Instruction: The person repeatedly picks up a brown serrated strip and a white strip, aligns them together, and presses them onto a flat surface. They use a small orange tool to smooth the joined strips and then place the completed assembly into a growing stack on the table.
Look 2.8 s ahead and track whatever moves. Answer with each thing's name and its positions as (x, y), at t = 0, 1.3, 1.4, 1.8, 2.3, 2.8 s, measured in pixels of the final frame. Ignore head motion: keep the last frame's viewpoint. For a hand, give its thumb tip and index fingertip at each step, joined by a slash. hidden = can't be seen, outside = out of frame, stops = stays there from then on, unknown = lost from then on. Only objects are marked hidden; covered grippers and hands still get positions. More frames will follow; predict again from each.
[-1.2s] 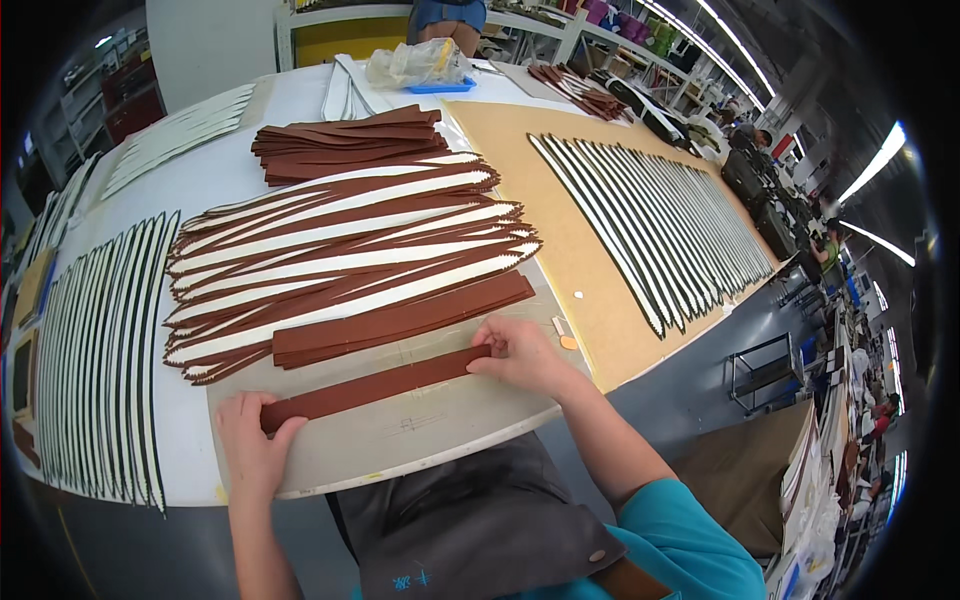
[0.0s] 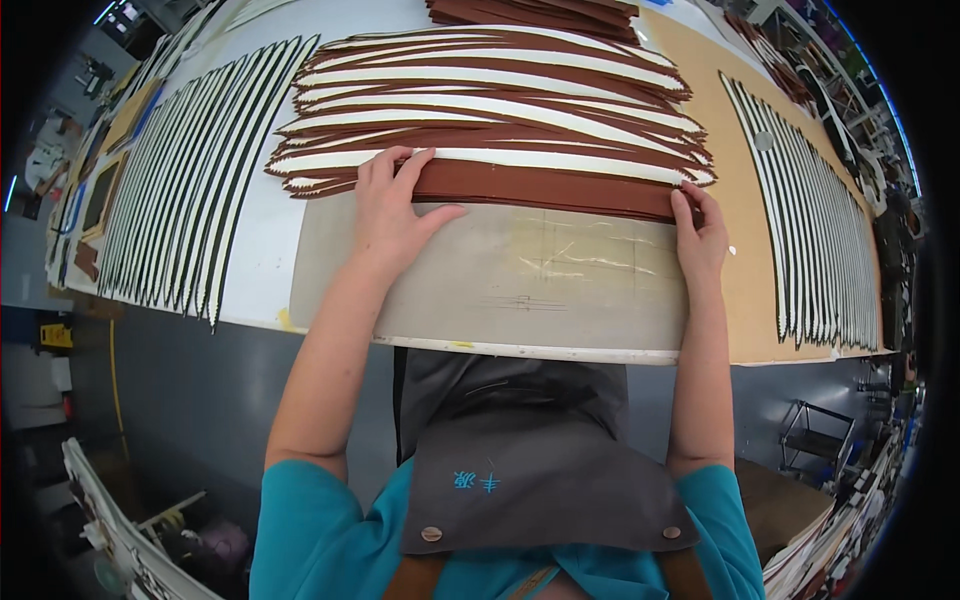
brown serrated strip with white center: (502, 157) (509, 162) (507, 162) (503, 161) (498, 139) (595, 199)
left hand: (453, 212)/(427, 154) (401, 162)/(405, 154) (403, 163)/(407, 155) (411, 164)/(412, 158) (416, 172)/(393, 136) (347, 170)/(345, 136)
right hand: (674, 193)/(682, 184) (668, 185)/(686, 180) (666, 185)/(685, 179) (668, 184)/(686, 179) (717, 146)/(726, 145) (821, 244)/(821, 240)

